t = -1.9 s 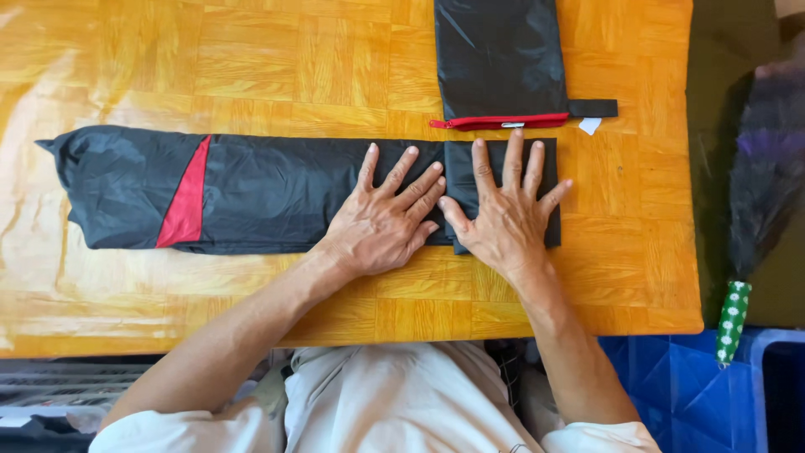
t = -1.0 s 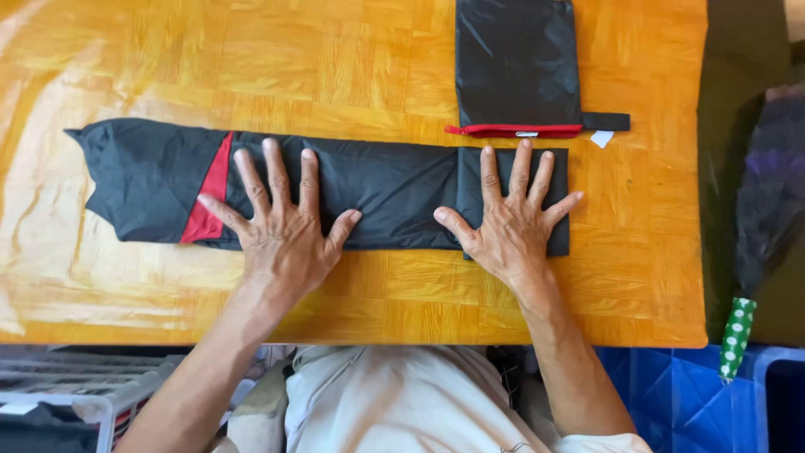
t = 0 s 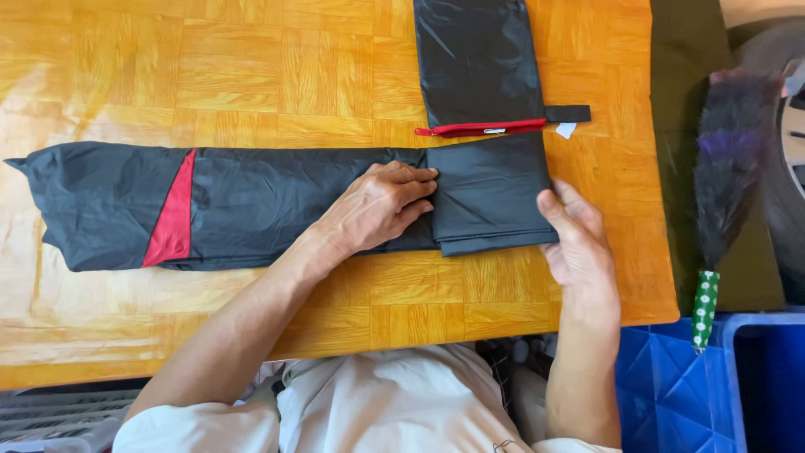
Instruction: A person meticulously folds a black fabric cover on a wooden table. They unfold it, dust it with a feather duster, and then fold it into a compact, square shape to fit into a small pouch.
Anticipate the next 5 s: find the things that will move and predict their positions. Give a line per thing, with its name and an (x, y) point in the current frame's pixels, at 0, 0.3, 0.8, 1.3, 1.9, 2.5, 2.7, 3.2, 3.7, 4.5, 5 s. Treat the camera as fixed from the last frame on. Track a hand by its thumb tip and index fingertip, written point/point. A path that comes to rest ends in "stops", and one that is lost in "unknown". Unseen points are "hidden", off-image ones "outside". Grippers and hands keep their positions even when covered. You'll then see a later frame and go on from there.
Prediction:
black fabric cover with red patch: (296, 205) (286, 204) (224, 218) (224, 221) (322, 191) (326, 191) (325, 193) (310, 180) stops
left hand: (430, 206)/(436, 191) (425, 202)/(430, 189) (331, 137)/(352, 133) (314, 204)/(317, 168) (390, 196)/(393, 145) (420, 219)/(417, 158) (420, 219)/(415, 159) (406, 203)/(397, 139) stops
right hand: (537, 193)/(537, 166) (481, 239)/(494, 214) (418, 249)/(409, 185) (377, 285)/(390, 187) (408, 200)/(449, 139) (410, 198)/(454, 136) (410, 200)/(450, 138) (393, 182)/(399, 129) (389, 180)/(398, 129) (486, 143)/(508, 113) (410, 129)/(424, 89)

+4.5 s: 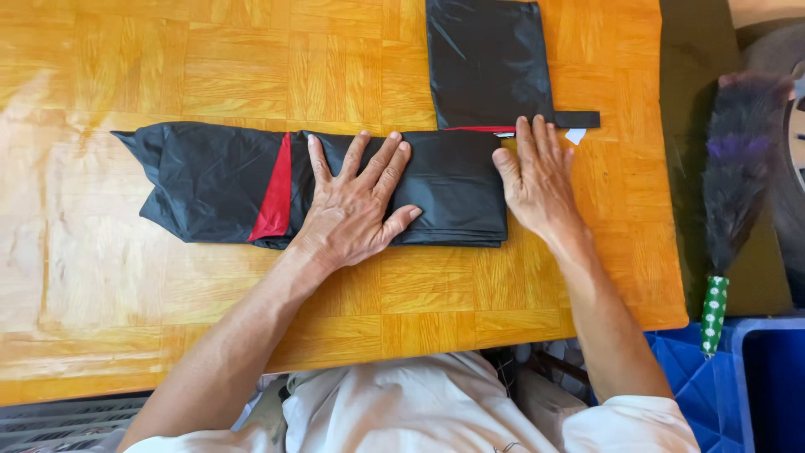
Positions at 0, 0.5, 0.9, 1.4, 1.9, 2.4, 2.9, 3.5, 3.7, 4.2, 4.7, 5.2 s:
black fabric cover with red patch: (323, 186) (321, 190) (321, 186) (331, 191) (325, 196) (351, 188) (386, 189) (391, 191) stops
left hand: (417, 211)/(407, 146) (416, 212)/(406, 146) (410, 206)/(404, 146) (364, 213)/(317, 172) (257, 223)/(237, 221) (276, 189)/(254, 178) (308, 202)/(327, 160) (312, 170)/(351, 163) (362, 179)/(361, 173) (376, 208)/(385, 143) (369, 213)/(389, 156) (374, 218)/(395, 156)
right hand: (498, 152)/(519, 120) (424, 139)/(437, 97) (397, 184)/(403, 131) (396, 186)/(397, 137) (398, 188)/(397, 139) (397, 187)/(397, 138) (397, 186)/(397, 137) (398, 187)/(398, 138) (398, 186)/(397, 136) (396, 188)/(397, 135) (398, 186)/(406, 125) (399, 186)/(403, 131)

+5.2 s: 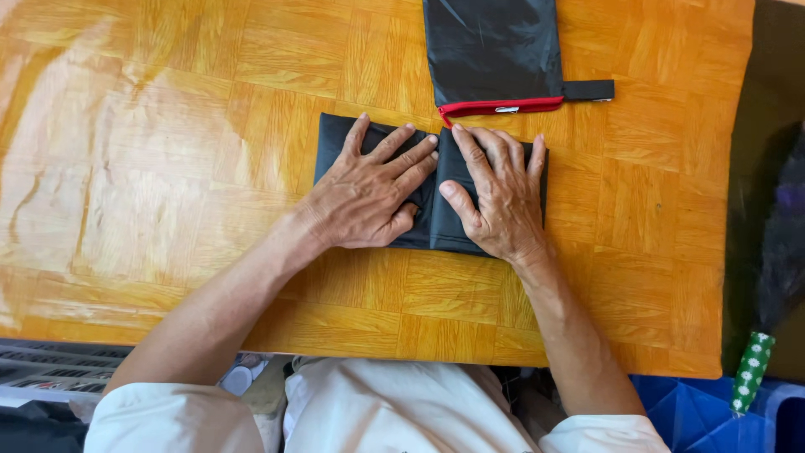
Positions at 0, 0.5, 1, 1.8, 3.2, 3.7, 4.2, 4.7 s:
black fabric cover with red patch: (431, 187) (429, 188) (433, 191) (428, 185) (426, 176) (422, 170) (378, 169) (361, 158)
left hand: (408, 213)/(440, 152) (423, 226)/(443, 145) (436, 219)/(446, 151) (428, 217)/(444, 149) (417, 202)/(431, 141) (402, 192)/(414, 140) (369, 191)/(378, 171) (343, 138)/(317, 81)
right hand: (439, 184)/(453, 127) (432, 186)/(443, 131) (456, 183)/(533, 110) (466, 202)/(475, 147) (419, 211)/(442, 190) (424, 220)/(439, 207) (414, 229)/(407, 151) (406, 232)/(387, 152)

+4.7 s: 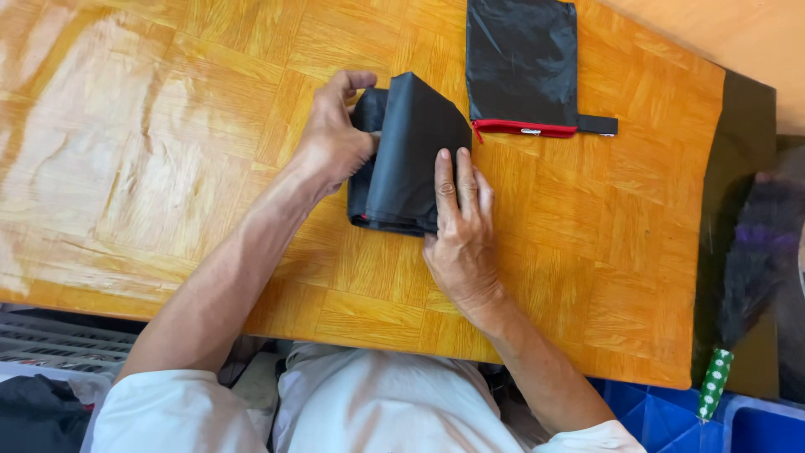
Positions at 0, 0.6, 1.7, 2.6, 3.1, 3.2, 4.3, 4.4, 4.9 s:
black fabric cover with red patch: (410, 157) (423, 152) (420, 155) (479, 187) (481, 197) (488, 192) (489, 197) (484, 193) (490, 185)
left hand: (395, 137)/(376, 81) (423, 162)/(418, 136) (419, 142)/(367, 89) (464, 212)/(468, 175) (457, 233)/(445, 192) (455, 222)/(448, 192) (467, 219)/(460, 195) (468, 229)/(460, 190) (456, 213)/(438, 192)
right hand: (438, 233)/(443, 154) (457, 223)/(449, 135) (451, 217)/(435, 142) (480, 218)/(511, 164) (427, 243)/(473, 169) (426, 216)/(439, 177) (477, 245)/(523, 158) (444, 250)/(499, 199) (450, 205)/(468, 177)

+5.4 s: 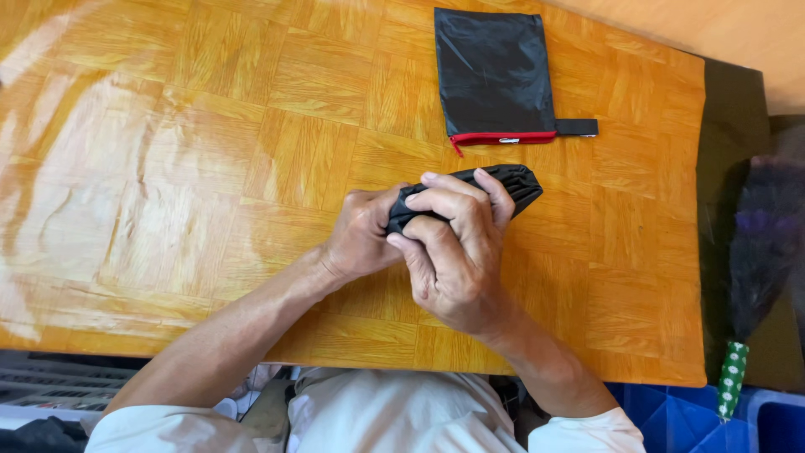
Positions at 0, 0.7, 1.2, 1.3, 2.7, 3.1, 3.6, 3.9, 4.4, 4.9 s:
black fabric cover with red patch: (463, 201) (460, 212) (462, 214) (459, 201) (424, 137) (428, 183) (429, 187) (426, 193) (406, 206) (405, 219)
left hand: (429, 229)/(414, 214) (432, 224)/(407, 226) (425, 227)/(421, 215) (439, 225)/(431, 208) (450, 242)/(436, 174) (425, 187)/(420, 142) (420, 177)/(418, 151) (427, 180)/(363, 88) (410, 158)/(370, 113) (425, 194)/(409, 152)
right hand: (398, 230)/(408, 233) (493, 230)/(526, 203) (491, 221)/(525, 206) (496, 219)/(538, 173) (433, 165)/(458, 128) (461, 170)/(495, 126) (484, 162)/(471, 150) (492, 162)/(509, 131) (453, 138)/(452, 128) (430, 147)/(428, 153)

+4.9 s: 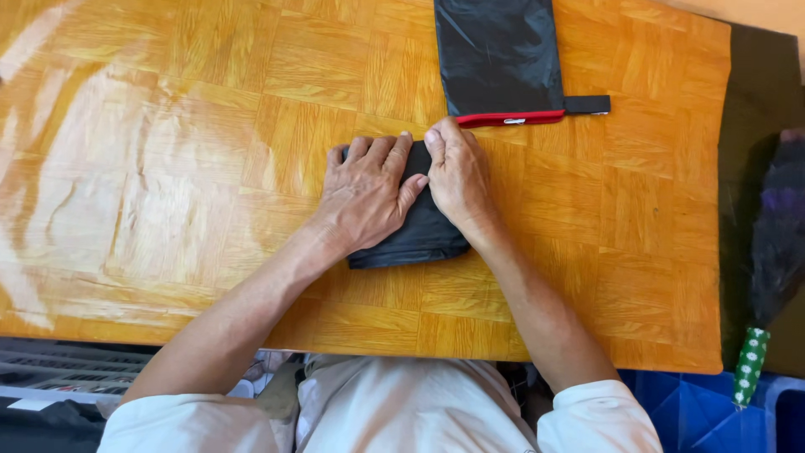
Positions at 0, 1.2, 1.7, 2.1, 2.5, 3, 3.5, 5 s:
black fabric cover with red patch: (406, 205) (410, 204) (409, 201) (410, 203) (408, 205) (408, 204) (412, 204) (441, 195)
left hand: (425, 179)/(409, 136) (425, 186)/(430, 137) (425, 185)/(431, 136) (429, 185)/(435, 139) (430, 184)/(435, 139) (427, 183)/(428, 146) (431, 184)/(433, 139) (431, 200)/(377, 166)
right hand: (431, 130)/(430, 136) (439, 151)/(454, 146) (435, 181)/(475, 130) (446, 182)/(474, 146) (444, 186)/(476, 147) (421, 158)/(440, 130) (443, 129)/(463, 156) (494, 172)/(506, 162)

